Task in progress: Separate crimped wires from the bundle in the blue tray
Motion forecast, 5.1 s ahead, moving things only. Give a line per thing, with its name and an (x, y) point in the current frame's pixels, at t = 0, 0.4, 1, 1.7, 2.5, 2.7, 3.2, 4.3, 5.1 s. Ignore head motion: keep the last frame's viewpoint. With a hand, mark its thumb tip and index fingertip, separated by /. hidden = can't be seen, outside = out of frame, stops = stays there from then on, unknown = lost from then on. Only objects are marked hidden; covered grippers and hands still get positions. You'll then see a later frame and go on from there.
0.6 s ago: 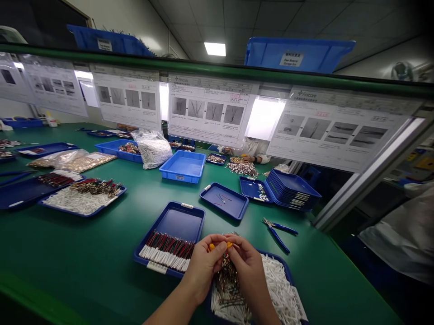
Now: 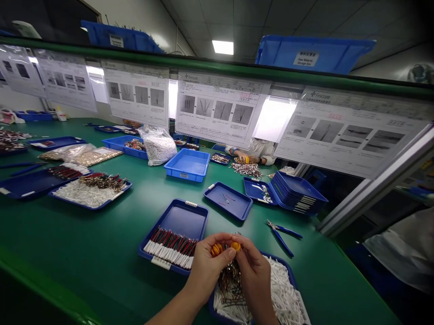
bunch of rolled orange finger cots: (216, 249) (217, 250) (218, 252) (224, 260) (218, 253) (219, 255) hidden (228, 268) (223, 255)
orange finger cot: (235, 246) (237, 247) (237, 247) (236, 246) (235, 247) (235, 247) (233, 251) (241, 252) hidden
left hand: (236, 249)/(232, 238) (237, 250)/(236, 244) (237, 250)/(234, 252) (231, 253)/(235, 258) (237, 248)/(235, 251) (240, 252)/(241, 255) (238, 250)/(237, 265) (250, 268)/(242, 276) (216, 230)/(230, 236)
right hand: (236, 247)/(232, 240) (237, 247)/(236, 244) (238, 247)/(240, 245) (236, 247)/(237, 245) (234, 247)/(240, 252) (234, 248)/(241, 255) (234, 250)/(240, 257) (240, 256)/(252, 268) (234, 248)/(235, 246)

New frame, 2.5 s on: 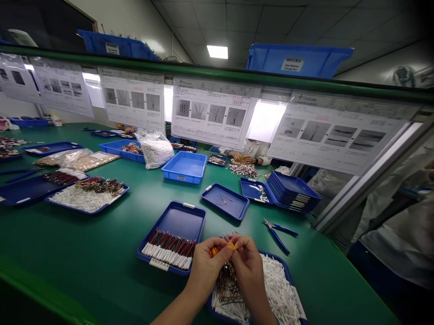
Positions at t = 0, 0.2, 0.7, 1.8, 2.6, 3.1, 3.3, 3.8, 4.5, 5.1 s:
bunch of rolled orange finger cots: (214, 252) (216, 253) hidden (224, 265) (220, 254) (217, 254) (218, 257) stops
left hand: (233, 246)/(231, 250) (236, 250)/(237, 253) (233, 248)/(233, 263) (245, 264)/(238, 273) (213, 230)/(227, 235) (211, 228)/(229, 231) (213, 230)/(231, 234) (225, 241)/(232, 240) (228, 243)/(227, 249) (225, 243)/(224, 249)
right hand: (230, 245)/(236, 250) (230, 246)/(237, 253) (230, 248)/(236, 255) (236, 254)/(248, 265) (230, 246)/(231, 245) (227, 255)/(218, 246) (228, 249)/(222, 243) (227, 250)/(226, 248) (231, 247)/(232, 242) (231, 247)/(232, 237)

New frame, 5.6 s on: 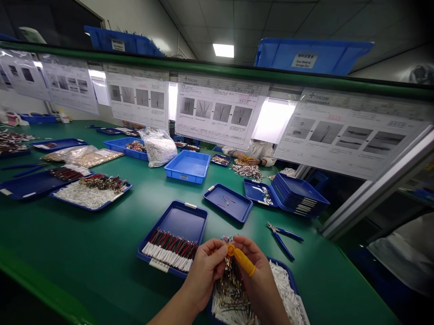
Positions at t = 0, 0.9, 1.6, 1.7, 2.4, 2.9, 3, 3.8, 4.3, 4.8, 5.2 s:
bunch of rolled orange finger cots: (217, 259) (213, 252) (213, 253) (214, 253) (212, 250) (210, 249) (212, 250) hidden hidden (223, 254) (223, 255)
orange finger cot: (231, 249) (229, 248) (228, 244) (228, 244) (226, 244) (225, 246) (224, 248) (223, 245) (224, 252) hidden hidden
left hand: (229, 246)/(227, 251) (228, 245)/(228, 248) (230, 250)/(230, 240) (230, 250)/(230, 241) (230, 249)/(231, 239) (231, 254)/(233, 243) (231, 256)/(234, 246) (233, 253)/(233, 249) (241, 265)/(240, 268) (212, 229)/(232, 234) (212, 229)/(232, 233)
right hand: (233, 252)/(235, 240) (233, 251)/(235, 239) (234, 253)/(235, 241) (234, 253)/(235, 240) (236, 252)/(234, 233) (241, 264)/(233, 230) (241, 269)/(233, 230) (244, 271)/(232, 229) (247, 293)/(228, 233) (240, 257)/(239, 243) (238, 257)/(234, 252)

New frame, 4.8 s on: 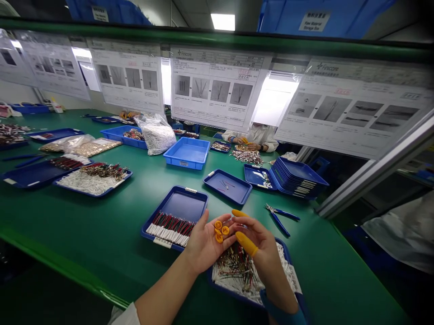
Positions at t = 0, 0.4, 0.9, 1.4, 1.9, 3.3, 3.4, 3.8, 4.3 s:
bunch of rolled orange finger cots: (220, 231) (221, 231) (219, 233) (217, 242) (217, 241) hidden hidden hidden hidden
left hand: (211, 209)/(229, 213) (210, 209)/(229, 213) (212, 210)/(233, 215) (229, 225)/(228, 229) (227, 222)/(229, 230) (228, 226)/(224, 224) (228, 226)/(225, 223) stops
right hand: (236, 232)/(236, 220) (235, 233)/(231, 229) (234, 230)/(228, 227) (234, 228)/(232, 229) (233, 229)/(231, 230) (230, 232)/(232, 228) (230, 232)/(232, 228) (230, 232)/(231, 228) (228, 234)/(226, 223)

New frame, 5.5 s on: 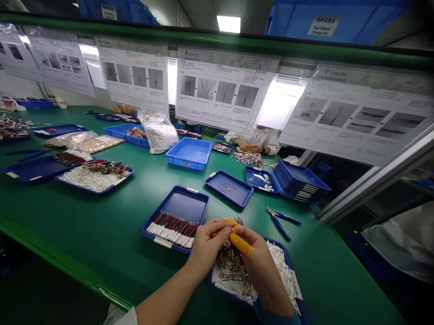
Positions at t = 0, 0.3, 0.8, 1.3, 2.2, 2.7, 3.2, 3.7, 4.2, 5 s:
bunch of rolled orange finger cots: hidden hidden hidden hidden (214, 243) (213, 230) hidden hidden hidden hidden
orange finger cot: (231, 230) (225, 224) (220, 240) (207, 262) hidden hidden hidden hidden hidden hidden
left hand: (231, 228)/(236, 226) (229, 227)/(232, 220) (230, 245)/(233, 236) (226, 284)/(232, 261) (216, 225)/(229, 226) (198, 206)/(219, 207) (212, 220)/(218, 220) (223, 237)/(228, 228) (226, 235)/(226, 230) (220, 233)/(223, 225)
right hand: (230, 239)/(230, 233) (232, 238)/(223, 223) (232, 288)/(215, 239) outside/(191, 268) (240, 263)/(231, 219) (218, 239)/(215, 232) (226, 231)/(224, 232) (225, 235)/(222, 236) (225, 235)/(227, 236) (223, 241)/(222, 232)

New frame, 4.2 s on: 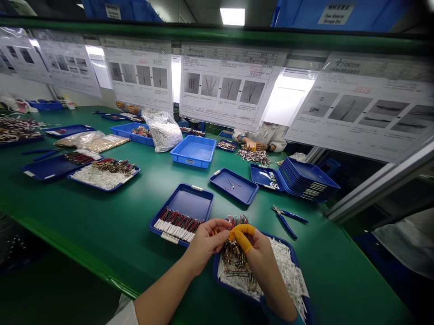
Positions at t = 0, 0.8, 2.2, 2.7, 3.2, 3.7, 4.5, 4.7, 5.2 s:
orange finger cot: (231, 235) (226, 234) hidden (231, 230) (229, 229) (229, 229) (235, 234) (243, 239) (241, 247)
left hand: (232, 232)/(232, 227) (226, 231)/(228, 222) (210, 212)/(235, 214) (226, 225)/(230, 228) (228, 226)/(227, 232) (230, 229)/(232, 235) (225, 234)/(238, 243) (232, 260)/(246, 255) (234, 289)/(241, 273)
right hand: (231, 232)/(233, 233) (229, 237)/(228, 229) (228, 239)/(223, 235) (234, 232)/(232, 227) (231, 234)/(231, 224) (232, 233)/(231, 223) (231, 242)/(228, 224) (228, 243)/(225, 230) (222, 250)/(217, 236)

